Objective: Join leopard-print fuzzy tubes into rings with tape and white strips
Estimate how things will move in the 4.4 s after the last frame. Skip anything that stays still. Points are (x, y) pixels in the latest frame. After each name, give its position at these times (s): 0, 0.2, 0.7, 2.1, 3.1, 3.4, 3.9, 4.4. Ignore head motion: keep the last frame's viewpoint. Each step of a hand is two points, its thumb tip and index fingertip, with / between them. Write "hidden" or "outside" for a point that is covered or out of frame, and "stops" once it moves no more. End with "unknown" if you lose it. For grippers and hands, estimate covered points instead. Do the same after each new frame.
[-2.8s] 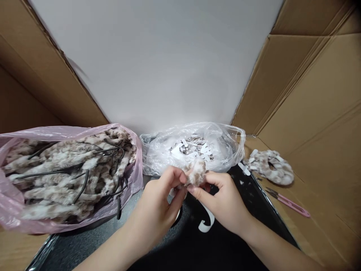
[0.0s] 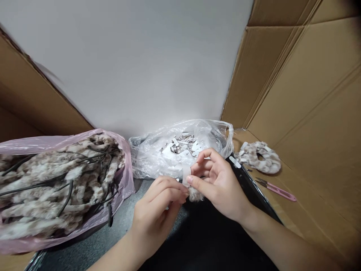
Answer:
leopard-print fuzzy tube ring: (195, 194) (192, 197) (187, 208) (177, 221) (201, 209) (201, 201) (200, 194) (198, 199)
white tape strip: (187, 175) (185, 176) (184, 180) (180, 201) hidden hidden (190, 181) (192, 181)
left hand: (179, 195)/(186, 205) (180, 192)/(182, 202) (184, 189)/(176, 187) (172, 191)/(178, 181) (185, 204)/(193, 212) (188, 206)/(194, 209) (183, 206)/(196, 198) (181, 195)/(193, 193)
right hand: (187, 181)/(198, 167) (185, 185)/(196, 170) (187, 186)/(196, 171) (196, 205)/(193, 202) (185, 196)/(199, 206) (187, 190)/(188, 194) (187, 182)/(192, 185) (189, 186)/(193, 190)

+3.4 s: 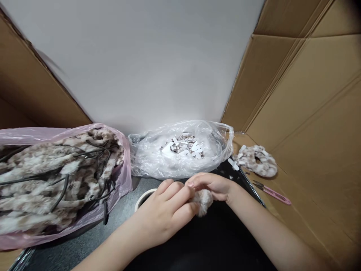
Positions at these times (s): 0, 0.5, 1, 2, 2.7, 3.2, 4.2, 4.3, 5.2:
leopard-print fuzzy tube ring: (202, 201) (201, 193) (200, 198) (179, 208) (185, 198) (175, 230) (201, 199) (200, 196) (199, 192)
white tape strip: hidden (192, 180) (194, 180) (192, 208) (176, 192) (183, 203) hidden hidden hidden
left hand: (190, 205)/(195, 208) (185, 204)/(197, 197) (183, 194)/(195, 193) (181, 206)/(182, 203) (177, 195)/(182, 213) (170, 197)/(178, 217) (183, 193)/(190, 191) (182, 193)/(190, 193) (189, 188)/(191, 188)
right hand: (188, 189)/(189, 194) (189, 181)/(194, 184) (192, 185)/(195, 189) (202, 212)/(189, 223) (197, 200)/(193, 196) (193, 201)/(185, 219) (184, 184)/(191, 209) (184, 185)/(188, 200) (185, 187)/(193, 183)

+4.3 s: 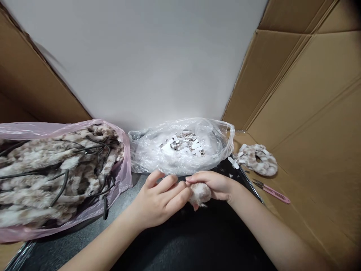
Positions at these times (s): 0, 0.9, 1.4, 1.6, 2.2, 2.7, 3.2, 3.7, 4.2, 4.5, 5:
leopard-print fuzzy tube ring: (200, 193) (198, 189) (193, 193) (186, 201) (177, 194) (177, 209) (182, 204) (181, 201) (181, 198) (181, 197) (185, 196)
white tape strip: hidden hidden (188, 184) (184, 187) (183, 184) (183, 184) (180, 184) (178, 183) (178, 183) (178, 182) (181, 186)
left hand: (182, 190)/(189, 190) (188, 185)/(191, 185) (188, 193)/(188, 196) (187, 191)/(183, 195) (187, 184)/(184, 176) (186, 186)/(186, 181) (188, 188)/(185, 186) (185, 186)/(181, 185) (187, 186)/(181, 186) (186, 186)/(181, 186) (190, 187)/(182, 188)
right hand: (184, 182)/(187, 197) (185, 184)/(192, 180) (183, 189)/(192, 186) (181, 189)/(187, 188) (183, 187)/(186, 190) (189, 186)/(185, 189) (182, 202)/(184, 183) (190, 180)/(188, 178) (199, 172)/(199, 176) (236, 170)/(230, 166) (236, 147)/(231, 139)

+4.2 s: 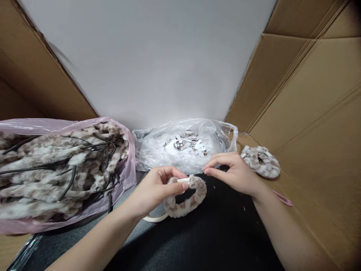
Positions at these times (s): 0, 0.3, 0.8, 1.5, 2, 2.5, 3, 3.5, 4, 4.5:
leopard-print fuzzy tube ring: (186, 196) (186, 195) (190, 194) (204, 192) (209, 178) (207, 175) (231, 162) (263, 161) (256, 152) (255, 153)
white tape strip: (183, 181) (183, 180) (186, 185) (181, 188) (182, 187) (184, 176) (203, 171) hidden hidden hidden
left hand: (192, 185)/(186, 184) (191, 184)/(185, 184) (195, 186)/(187, 187) (190, 174)/(193, 191) (179, 159)/(195, 173) (195, 182)/(196, 175) (201, 190)/(196, 172) (200, 187)/(197, 183) (173, 166)/(171, 168) (76, 176)/(80, 175)
right hand: (204, 171)/(204, 175) (239, 171)/(233, 166) (240, 148)/(235, 140) (201, 168)/(206, 179) (208, 151)/(214, 161) (211, 148)/(214, 157) (236, 138)/(238, 147) (254, 155)/(261, 160) (244, 156)/(246, 150) (246, 156)/(250, 154)

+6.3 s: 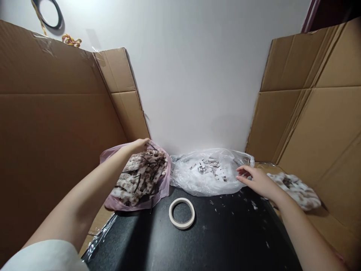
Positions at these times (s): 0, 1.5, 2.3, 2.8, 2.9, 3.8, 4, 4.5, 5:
leopard-print fuzzy tube: hidden (201, 183) (199, 182) (201, 181) (200, 182) (186, 172) (190, 175) (222, 219) (202, 221)
left hand: (153, 134)/(152, 131) (167, 151)/(171, 156) (163, 150)/(164, 157) (163, 151)/(163, 157) (162, 150)/(161, 156) (143, 150)/(140, 152) (154, 148)/(152, 150) (228, 193)/(230, 202) (224, 185)/(220, 200)
right hand: (237, 176)/(236, 173) (208, 196)/(216, 202) (212, 199)/(225, 203) (216, 198)/(227, 200) (217, 198)/(226, 200) (226, 180)/(229, 183) (235, 166)/(237, 165) (230, 171)/(230, 169) (222, 172)/(223, 175)

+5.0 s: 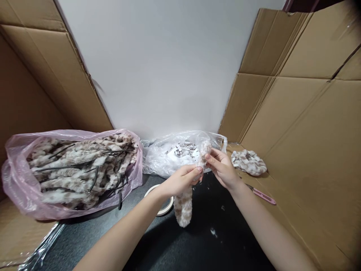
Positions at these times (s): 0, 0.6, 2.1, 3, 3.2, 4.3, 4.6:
leopard-print fuzzy tube: (184, 207) (176, 201) (173, 200) (174, 200) (173, 200) (172, 203) (172, 203)
left hand: (205, 167)/(200, 182) (201, 166)/(194, 180) (201, 166)/(194, 178) (198, 160)/(190, 172) (197, 161)/(188, 172) (200, 164)/(195, 179) (199, 165)/(193, 177)
right hand: (204, 154)/(203, 157) (197, 160)/(198, 164) (199, 161)/(200, 163) (194, 169)/(195, 163) (201, 165)/(200, 158) (195, 174)/(195, 170) (195, 172)/(194, 168)

